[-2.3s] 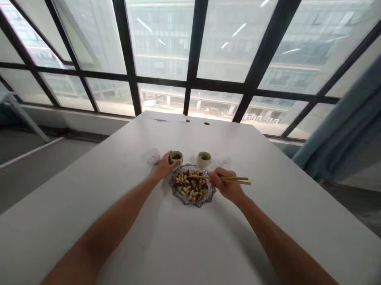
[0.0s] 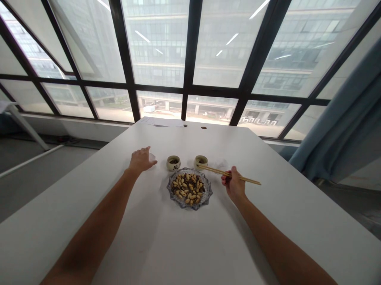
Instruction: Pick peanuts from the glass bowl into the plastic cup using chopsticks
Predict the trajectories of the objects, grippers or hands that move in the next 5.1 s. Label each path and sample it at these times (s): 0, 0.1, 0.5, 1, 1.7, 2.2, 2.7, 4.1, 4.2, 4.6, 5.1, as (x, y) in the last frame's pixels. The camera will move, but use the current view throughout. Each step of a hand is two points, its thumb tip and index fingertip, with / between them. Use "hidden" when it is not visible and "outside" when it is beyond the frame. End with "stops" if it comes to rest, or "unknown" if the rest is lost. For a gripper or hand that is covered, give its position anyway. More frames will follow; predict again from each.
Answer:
pair of wooden chopsticks: (231, 175) (231, 174) (233, 178) (230, 177) (228, 179) (227, 183) (234, 175) (223, 179) stops
left hand: (156, 160)/(151, 147) (164, 159)/(159, 146) (205, 166)/(200, 156) (204, 168)/(203, 156) (179, 161)/(178, 154) (159, 163)/(154, 154) (156, 164)/(145, 152) (155, 165)/(144, 153) (155, 165)/(145, 153) (156, 165)/(147, 154) (158, 165)/(148, 154)
right hand: (234, 164)/(228, 172) (237, 163)/(230, 171) (227, 169)/(224, 174) (221, 169)/(221, 174) (211, 173)/(224, 186) (212, 176)/(224, 188) (221, 168)/(225, 181) (229, 166)/(222, 177) (229, 166)/(221, 177) (223, 170)/(218, 176) (227, 167)/(220, 176)

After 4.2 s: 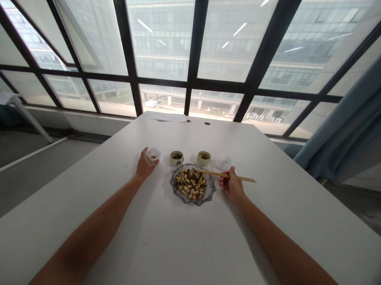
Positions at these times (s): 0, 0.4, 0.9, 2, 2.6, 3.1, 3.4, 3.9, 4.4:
pair of wooden chopsticks: (226, 176) (224, 175) (227, 175) (226, 174) (227, 173) (226, 171) (223, 174) (218, 171) (221, 168)
left hand: (158, 160)/(147, 147) (158, 160)/(149, 148) (160, 160)/(151, 149) (174, 159)/(172, 149) (178, 165)/(175, 151) (177, 165)/(176, 151) (177, 165)/(176, 151) (178, 166)/(177, 151) (178, 160)/(174, 146)
right hand: (233, 163)/(225, 173) (227, 167)/(221, 173) (231, 163)/(224, 173) (231, 165)/(223, 171) (233, 165)/(224, 171) (225, 163)/(218, 168) (214, 166)/(214, 176) (204, 166)/(212, 177) (209, 160)/(210, 171)

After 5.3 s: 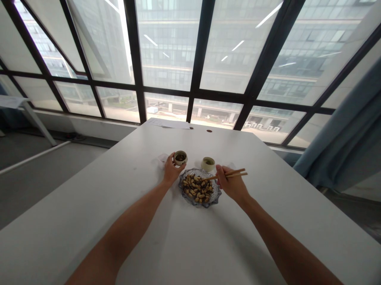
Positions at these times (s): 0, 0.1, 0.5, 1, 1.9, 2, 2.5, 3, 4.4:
pair of wooden chopsticks: (226, 175) (227, 175) (223, 174) (219, 163) (225, 175) (227, 176) (227, 177) (229, 177) (233, 185)
left hand: (185, 164)/(175, 153) (185, 165)/(176, 153) (185, 167)/(179, 154) (187, 168)/(180, 155) (187, 168)/(182, 157) (187, 168)/(182, 157) (186, 165)/(180, 156) (181, 161)/(180, 155) (165, 163)/(155, 152)
right hand: (216, 166)/(217, 178) (219, 165)/(218, 177) (214, 164)/(215, 177) (215, 152)/(210, 162) (213, 169)/(217, 178) (215, 170)/(219, 178) (218, 171)/(219, 181) (222, 170)/(222, 178) (234, 174)/(230, 183)

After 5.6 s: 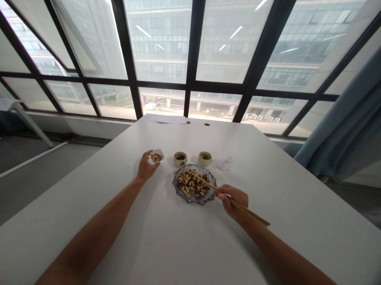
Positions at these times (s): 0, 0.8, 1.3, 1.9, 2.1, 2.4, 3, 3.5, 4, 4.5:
pair of wooden chopsticks: (230, 199) (235, 179) (225, 168) (223, 165) (222, 192) (213, 187) (218, 173) (212, 175) (209, 178) (209, 178)
left hand: (159, 162)/(153, 151) (181, 163)/(174, 150) (185, 162)/(178, 151) (183, 160)/(177, 150) unknown
right hand: (218, 196)/(215, 194) (243, 169)/(233, 176) (219, 160)/(216, 165) (218, 157)/(213, 166) (209, 182)/(210, 191) (202, 180)/(206, 190) (212, 164)/(208, 174) (202, 169)/(206, 179) (199, 172)/(200, 182) (200, 171)/(201, 182)

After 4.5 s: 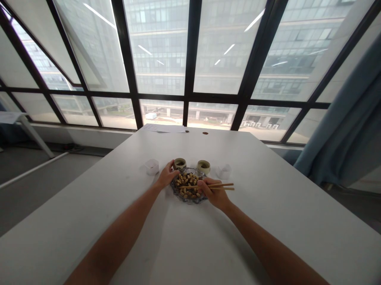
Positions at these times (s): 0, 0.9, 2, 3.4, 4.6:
pair of wooden chopsticks: (208, 187) (222, 177) (239, 170) (235, 174) (220, 184)
left hand: (178, 171)/(175, 159) (175, 165)/(176, 157) (164, 166)/(157, 151) (190, 162)/(192, 156) (180, 175)/(182, 170)
right hand: (198, 180)/(200, 191) (219, 169)/(215, 177) (241, 160)/(233, 167) (231, 164)/(222, 173) (207, 180)/(213, 188)

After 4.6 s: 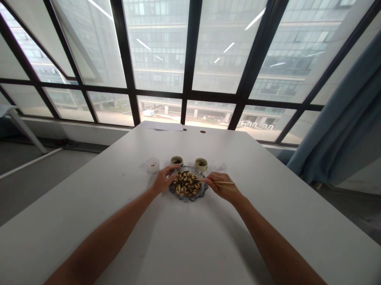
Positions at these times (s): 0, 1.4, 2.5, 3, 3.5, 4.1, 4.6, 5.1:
pair of wooden chopsticks: (215, 182) (227, 170) (224, 181) (223, 175) (223, 182) (211, 165) (219, 170) (217, 176)
left hand: (177, 173)/(179, 168) (162, 164)/(161, 157) (158, 164)/(150, 153) (181, 165)/(173, 155) (181, 165)/(176, 158) (181, 165)/(177, 157) (180, 163)/(174, 155) (170, 166)/(172, 158)
right hand: (204, 179)/(209, 187) (226, 160)/(220, 170) (222, 171)/(214, 177) (229, 167)/(219, 173) (221, 173)/(214, 178) (209, 157)/(202, 163) (214, 160)/(209, 171) (210, 169)/(207, 177)

